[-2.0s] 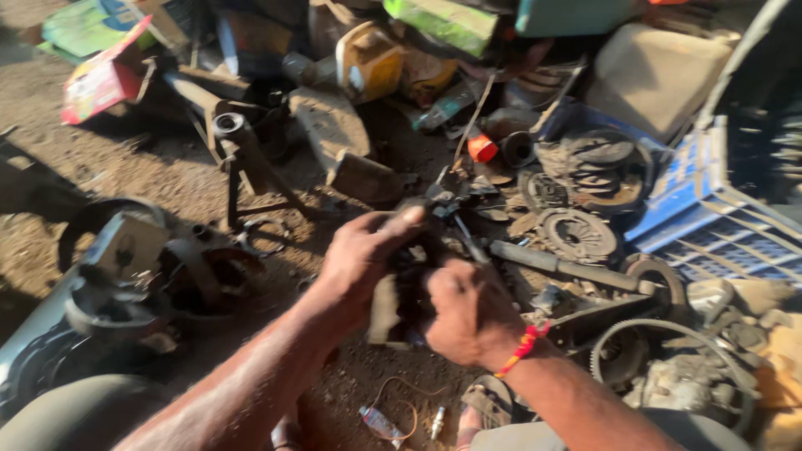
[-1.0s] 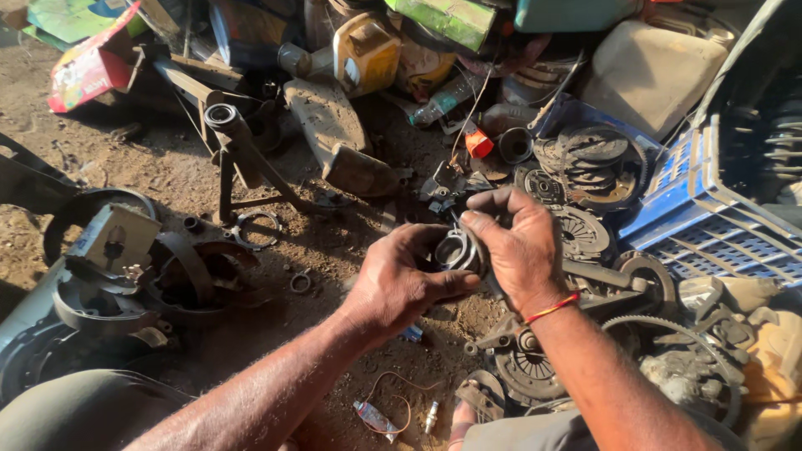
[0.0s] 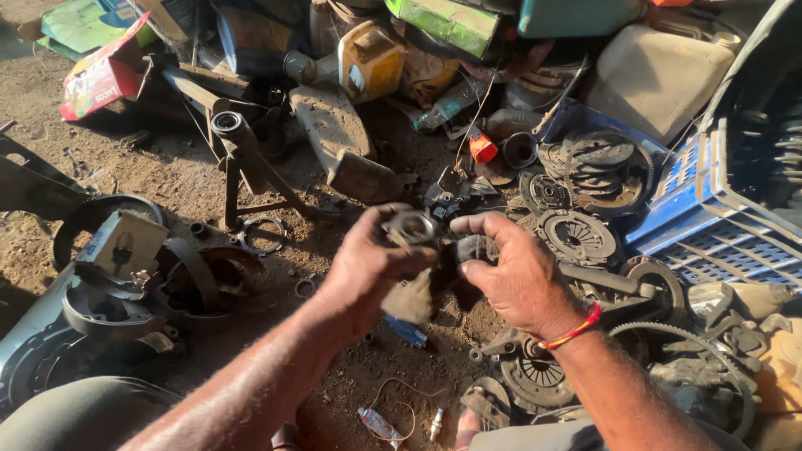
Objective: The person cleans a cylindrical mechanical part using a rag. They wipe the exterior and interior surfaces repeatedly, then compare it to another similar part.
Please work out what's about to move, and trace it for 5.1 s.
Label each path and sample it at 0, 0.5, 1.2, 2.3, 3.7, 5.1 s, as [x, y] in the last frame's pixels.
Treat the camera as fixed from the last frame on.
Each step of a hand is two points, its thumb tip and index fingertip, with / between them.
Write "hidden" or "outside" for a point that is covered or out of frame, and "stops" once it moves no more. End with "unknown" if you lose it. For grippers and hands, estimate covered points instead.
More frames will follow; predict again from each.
cylindrical metal bearing part: [411, 232] [422, 243] [438, 252] [424, 263] [421, 238] [408, 263]
dirty olive-brown rag: [439, 278] [456, 278] [455, 287] [443, 310] [454, 282] [425, 315]
left hand: [430, 260]/[412, 214] [437, 267]/[428, 219] [436, 245]/[446, 238] [415, 230]/[412, 257] [393, 218]/[428, 226] [392, 221]/[416, 237]
right hand: [466, 265]/[452, 235] [482, 253]/[475, 234] [498, 207]/[492, 203] [434, 248]/[431, 242] [475, 242]/[466, 222] [433, 271]/[431, 268]

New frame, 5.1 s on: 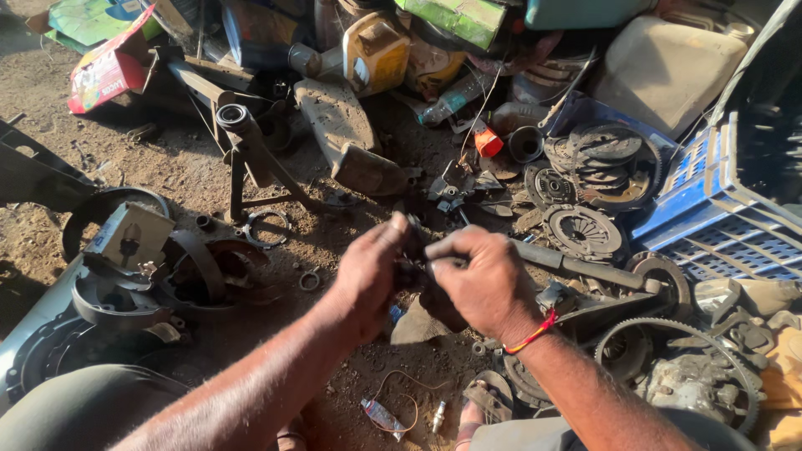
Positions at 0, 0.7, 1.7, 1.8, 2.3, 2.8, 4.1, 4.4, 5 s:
cylindrical metal bearing part: [411, 257] [417, 244] [406, 238] [410, 247] [428, 259] [428, 258] [419, 257] [433, 265] [417, 250]
dirty olive-brown rag: [429, 308] [466, 263] [452, 301] [461, 299] [463, 277] [452, 288] [484, 290] [452, 295] [460, 321]
left hand: [396, 215]/[420, 230] [396, 216]/[419, 230] [385, 206]/[413, 221] [391, 210]/[420, 230] [412, 221]/[434, 248] [412, 217]/[435, 237] [401, 216]/[424, 224] [427, 229]/[442, 245] [402, 212]/[422, 232]
right hand: [437, 264]/[434, 261] [465, 232]/[458, 219] [459, 245]/[453, 236] [476, 225]/[475, 214] [450, 244]/[450, 233] [449, 236]/[449, 227] [477, 233]/[480, 219] [450, 252]/[457, 237] [471, 292]/[465, 267]

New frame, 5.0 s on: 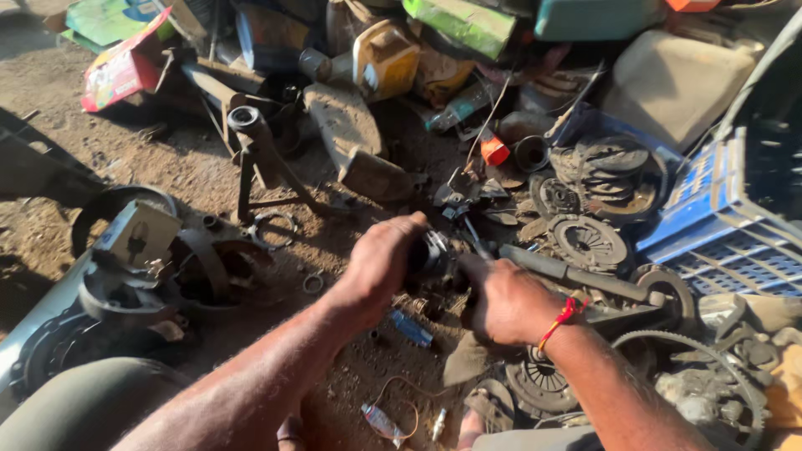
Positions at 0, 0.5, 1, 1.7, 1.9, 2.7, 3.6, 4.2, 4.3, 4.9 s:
cylindrical metal bearing part: [429, 256] [431, 265] [443, 273] [432, 257] [438, 262] [438, 268] [440, 267] [441, 277] stops
dirty olive-brown rag: [469, 328] [466, 299] [471, 309] [455, 328] [452, 317] [458, 319] [447, 319] [452, 327] [447, 329] [484, 267]
left hand: [416, 218]/[434, 238] [418, 219]/[438, 241] [435, 232]/[456, 248] [412, 210]/[434, 232] [421, 215]/[446, 230] [428, 228]/[423, 251] [431, 217]/[447, 252] [438, 236]/[422, 274] [437, 238]/[420, 275] [428, 221]/[452, 235]
right hand: [481, 300]/[475, 274] [469, 263]/[467, 251] [474, 255]/[466, 238] [474, 263]/[463, 252] [473, 262]/[464, 251] [460, 271]/[464, 261] [468, 265]/[469, 246] [457, 278]/[458, 269] [453, 272]/[457, 266] [490, 223]/[489, 215]

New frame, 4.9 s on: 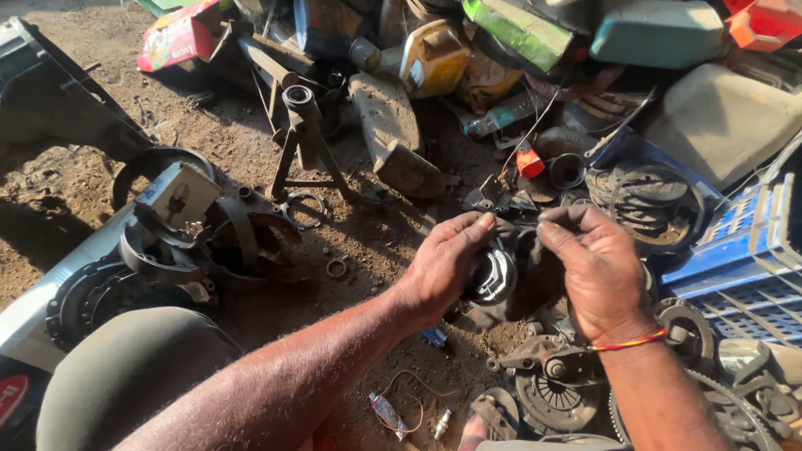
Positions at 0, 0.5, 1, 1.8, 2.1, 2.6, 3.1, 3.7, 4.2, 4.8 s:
cylindrical metal bearing part: [489, 274] [490, 270] [466, 228] [481, 262] [478, 266] [474, 280] [483, 249] [487, 264] [502, 292] [480, 253]
dirty olive-brown rag: [531, 269] [523, 258] [500, 230] [514, 268] [498, 274] [491, 290] [481, 294] [485, 304] [509, 274] [519, 276]
left hand: [484, 217]/[504, 234] [491, 224]/[509, 237] [460, 177]/[475, 189] [479, 210]/[491, 212] [471, 211]/[474, 216] [483, 222]/[481, 228] [471, 190]/[475, 220] [489, 217]/[485, 245] [503, 236]/[517, 248] [466, 208]/[490, 231]
right hand: [543, 227]/[544, 219] [551, 220]/[536, 218] [494, 262]/[485, 244] [540, 259]/[520, 230] [514, 267]/[505, 244] [504, 276]/[490, 252] [518, 250]/[499, 231] [510, 256]/[499, 236] [535, 231]/[524, 220] [539, 225]/[529, 219]

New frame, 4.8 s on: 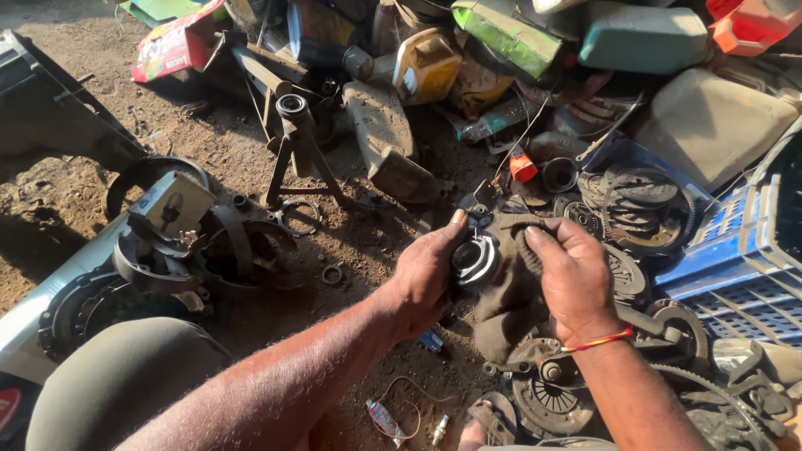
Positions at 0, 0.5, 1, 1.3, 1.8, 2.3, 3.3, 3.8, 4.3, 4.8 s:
cylindrical metal bearing part: [472, 259] [481, 268] [478, 263] [477, 260] [475, 254] [467, 262] [464, 244] [463, 235] [486, 256] [483, 259]
dirty olive-brown rag: [511, 282] [504, 273] [486, 273] [485, 279] [479, 294] [520, 255] [477, 286] [461, 294] [535, 242] [519, 273]
left hand: [458, 215]/[481, 237] [481, 236]/[478, 254] [485, 244]/[462, 253] [475, 242]/[455, 253] [468, 225]/[456, 238] [454, 231]/[470, 251] [467, 236]/[449, 246] [452, 202]/[456, 220] [496, 254]/[492, 235] [481, 243]/[492, 240]
right hand: [529, 231]/[520, 225] [510, 254]/[523, 219] [495, 261]/[505, 232] [490, 266]/[499, 242] [493, 273]/[505, 245] [540, 240]/[555, 215] [490, 265]/[495, 243] [468, 289]/[467, 263] [555, 246]/[574, 219] [548, 243]/[554, 218]

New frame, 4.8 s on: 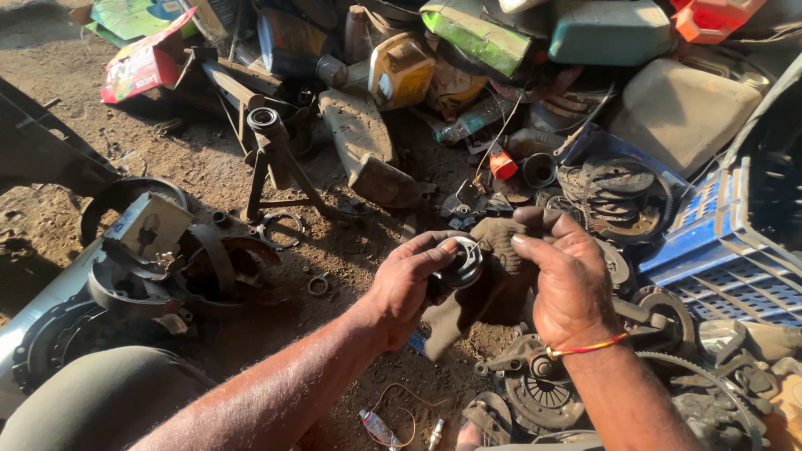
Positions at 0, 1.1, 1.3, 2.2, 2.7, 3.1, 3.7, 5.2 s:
cylindrical metal bearing part: [456, 262] [457, 266] [455, 269] [465, 262] [461, 263] [456, 262] [449, 268] [443, 272]
dirty olive-brown rag: [491, 273] [479, 267] [475, 288] [493, 283] [481, 296] [505, 252] [480, 269] [474, 279]
left hand: [452, 246]/[464, 241] [456, 243]/[464, 243] [465, 253]/[469, 256] [467, 247]/[471, 242] [450, 241]/[470, 238] [453, 242]/[463, 240] [452, 256]/[467, 243] [437, 269]/[436, 243]
right hand: [517, 241]/[521, 216] [487, 262]/[492, 217] [484, 275]/[480, 232] [513, 231]/[514, 224] [506, 235]/[502, 223] [535, 244]/[533, 200] [476, 261]/[482, 219] [495, 232]/[492, 226]

